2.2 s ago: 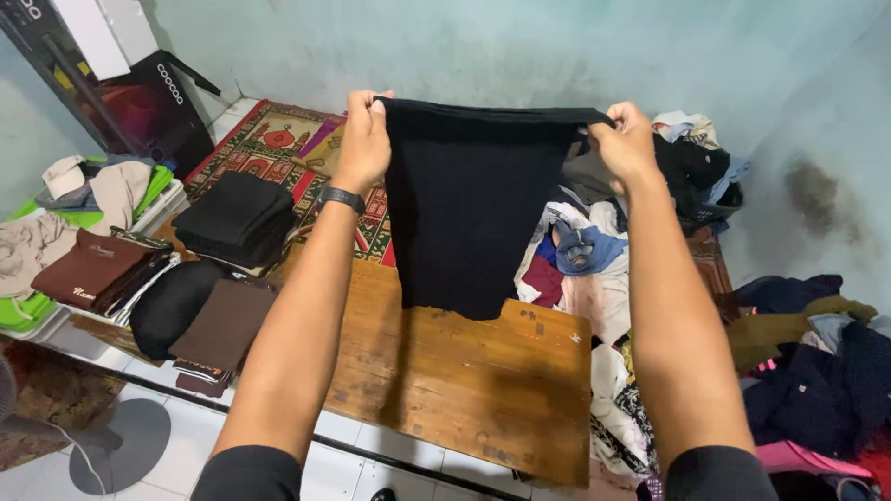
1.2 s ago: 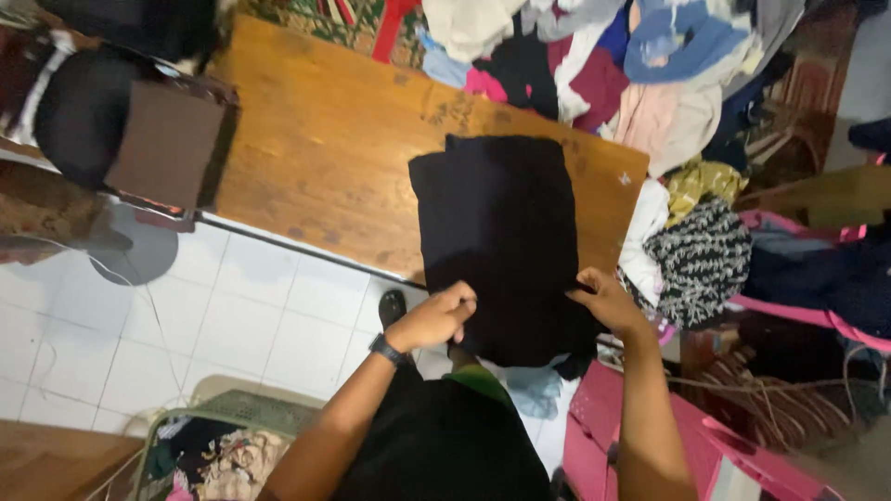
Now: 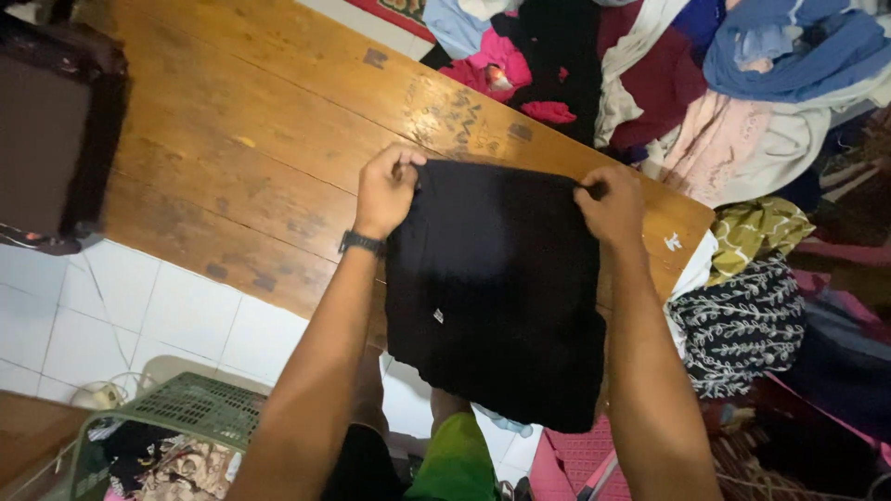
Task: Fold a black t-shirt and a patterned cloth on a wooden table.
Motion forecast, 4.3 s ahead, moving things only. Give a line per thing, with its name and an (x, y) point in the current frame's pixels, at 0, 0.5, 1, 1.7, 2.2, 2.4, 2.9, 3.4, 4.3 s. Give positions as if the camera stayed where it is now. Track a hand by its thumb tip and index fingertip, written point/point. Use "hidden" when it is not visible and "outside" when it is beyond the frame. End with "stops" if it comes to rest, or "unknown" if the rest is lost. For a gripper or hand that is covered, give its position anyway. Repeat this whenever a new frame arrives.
black t-shirt: (496, 285) (483, 311) (497, 307) (489, 322) (393, 278) (192, 440) hidden (350, 197) (438, 296)
left hand: (410, 168)/(420, 158) (399, 265)/(386, 255) (411, 208)/(394, 187) (348, 211)/(351, 196) outside unknown
right hand: (583, 191)/(590, 184) (574, 278)/(586, 271) (591, 244)/(607, 229) (602, 255)/(613, 223) (756, 192)/(766, 157) unknown

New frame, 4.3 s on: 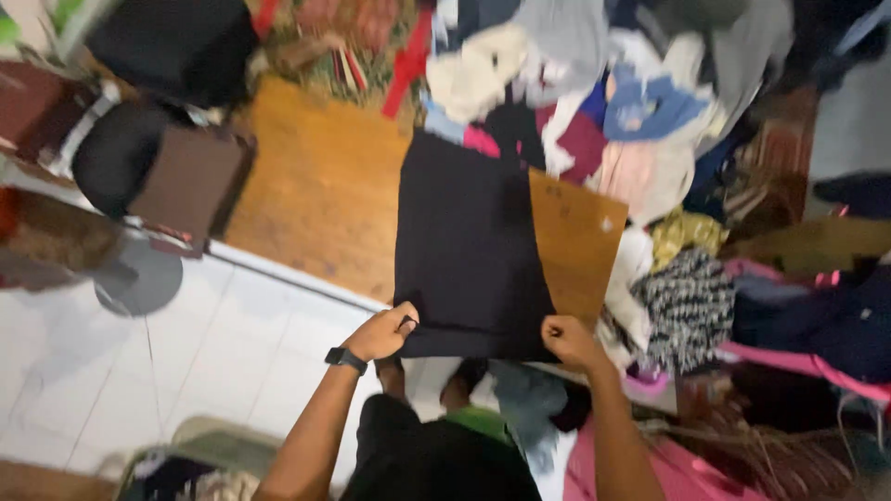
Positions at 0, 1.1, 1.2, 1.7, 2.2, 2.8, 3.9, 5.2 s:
black t-shirt: (468, 250) (493, 194) (495, 192) (490, 199) (485, 217) (477, 120) (454, 243) (448, 143)
left hand: (413, 325)/(413, 320) (419, 208)/(415, 212) (417, 212)/(413, 214) (425, 210)/(417, 204) (407, 213)/(407, 216) (381, 69)/(381, 60) (389, 287)/(387, 277) (353, 118)/(363, 109)
right hand: (546, 343)/(551, 343) (554, 233)/(562, 238) (557, 234)/(564, 238) (550, 220)/(550, 223) (554, 214)/(571, 195) (594, 72)/(599, 58) (542, 280)/(541, 273) (579, 133)/(580, 122)

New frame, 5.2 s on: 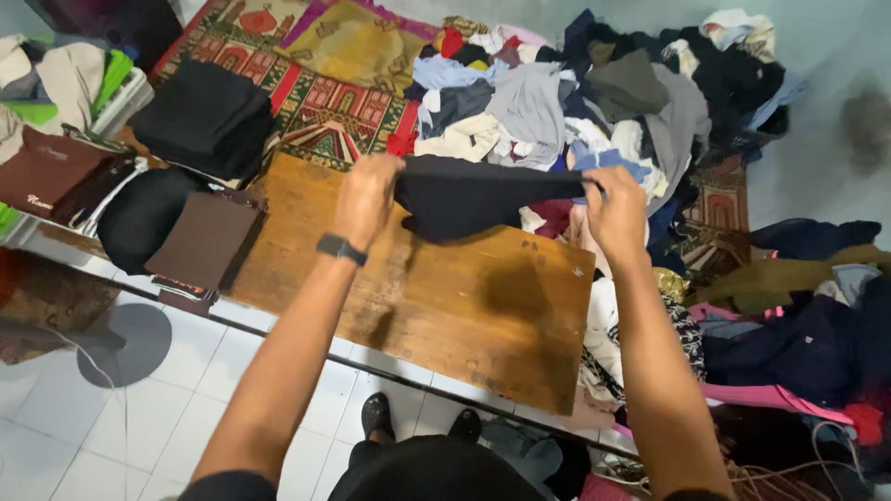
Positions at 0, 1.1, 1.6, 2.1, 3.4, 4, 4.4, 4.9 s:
black t-shirt: (473, 195) (523, 248) (538, 238) (492, 229) (482, 256) (489, 251) (490, 254) (490, 265)
left hand: (391, 176)/(400, 168) (453, 180)/(466, 176) (451, 158)/(459, 155) (437, 149)/(443, 148) (415, 266)/(419, 260) (433, 235)/(427, 231) (437, 224)/(428, 224) (435, 242)/(432, 243)
right hand: (587, 185)/(587, 175) (620, 295)/(630, 291) (641, 276)/(647, 277) (599, 222)/(600, 226) (561, 309)/(559, 302) (555, 282)/(556, 281) (557, 261)/(559, 264) (559, 278)/(560, 278)

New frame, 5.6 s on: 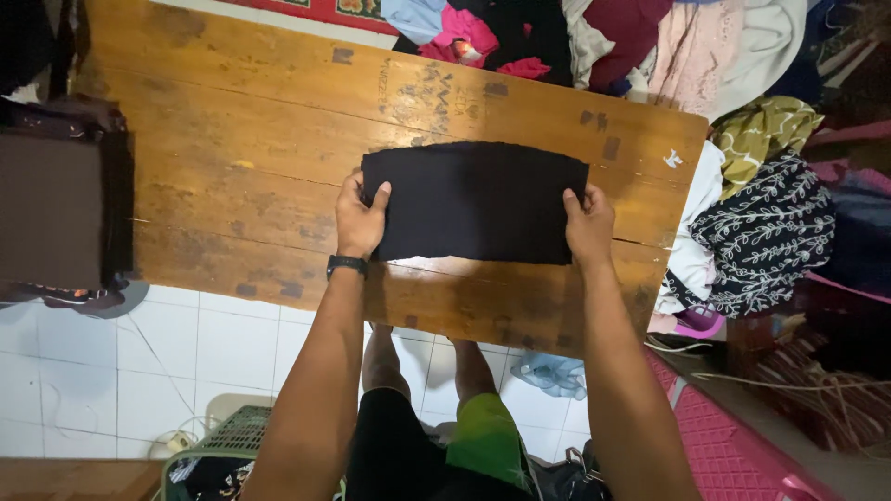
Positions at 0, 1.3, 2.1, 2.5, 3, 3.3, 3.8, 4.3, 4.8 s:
black t-shirt: (473, 203) (463, 215) (463, 246) (474, 257) (464, 220) (463, 260) (458, 249) (460, 239) (466, 261)
left hand: (387, 182)/(376, 173) (363, 261)/(343, 243) (356, 332)/(384, 325) (404, 201)/(348, 170) (383, 169)/(373, 129) (360, 246)/(376, 237) (357, 218)/(366, 196) (360, 208)/(360, 190) (372, 301)/(377, 292)
right hand: (570, 189)/(572, 181) (567, 256)/(574, 242) (571, 333)/(559, 326) (544, 207)/(583, 185) (562, 182)/(577, 136) (584, 251)/(570, 233) (567, 222)/(564, 199) (563, 211)/(572, 199) (568, 295)/(564, 282)

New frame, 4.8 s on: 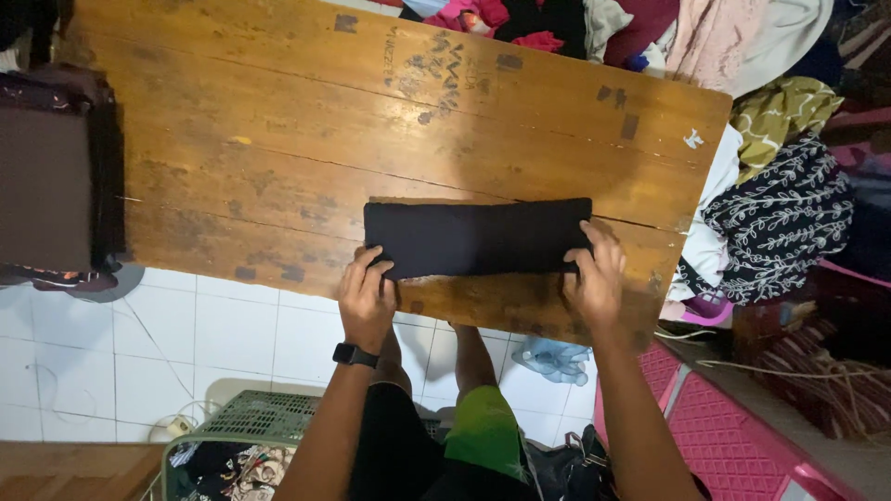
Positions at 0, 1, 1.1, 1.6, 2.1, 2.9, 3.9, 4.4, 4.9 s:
black t-shirt: (476, 238) (503, 270) (504, 270) (371, 354) (48, 358) (32, 259) (27, 275) (48, 311) (48, 311)
left hand: (383, 276)/(388, 267) (437, 282)/(389, 265) (446, 287)/(407, 273) (287, 421)/(283, 393) (45, 447)/(47, 432) (39, 341)/(19, 351) (67, 354)/(6, 325) (50, 430)/(13, 415) (145, 472)/(135, 462)
right hand: (574, 273)/(571, 259) (574, 265)/(601, 244) (573, 264)/(575, 254) (457, 300)/(462, 284) (45, 261)/(14, 236) (9, 148)/(14, 127) (21, 226)/outside (37, 284)/(6, 271) (240, 481)/(230, 466)

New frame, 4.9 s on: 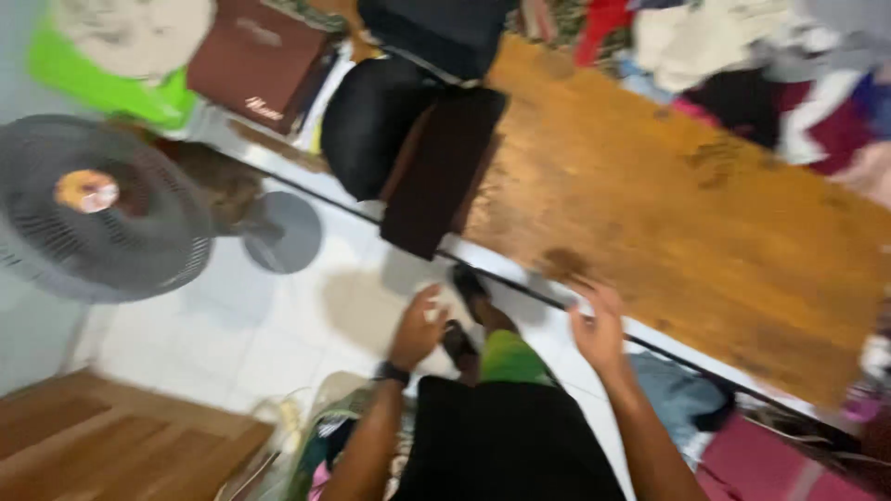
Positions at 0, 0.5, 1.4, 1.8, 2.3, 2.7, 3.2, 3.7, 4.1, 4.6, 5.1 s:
black and white leaf-print cloth: outside outside outside outside outside outside (866, 242) stops
off-white cloth: (813, 273) (813, 273) (813, 273) (813, 273) (737, 257) (770, 234) (781, 232) (810, 258) stops
left hand: (443, 305)/(435, 296) (542, 317)/(538, 299) (797, 258)/(823, 221) (835, 219)/(856, 146) (833, 211)/(834, 126) (824, 217)/(826, 133) (833, 210)/(832, 125) (826, 213)/(830, 129) (822, 213)/(822, 128) (829, 210)/(815, 138) (852, 269)/(826, 263)
right hand: (573, 302)/(571, 284) (661, 427)/(662, 411) (888, 290)/outside (819, 247)/(865, 230) (875, 293)/outside (834, 205)/(889, 200) (845, 258)/(851, 258) (880, 169)/outside outside outside outside

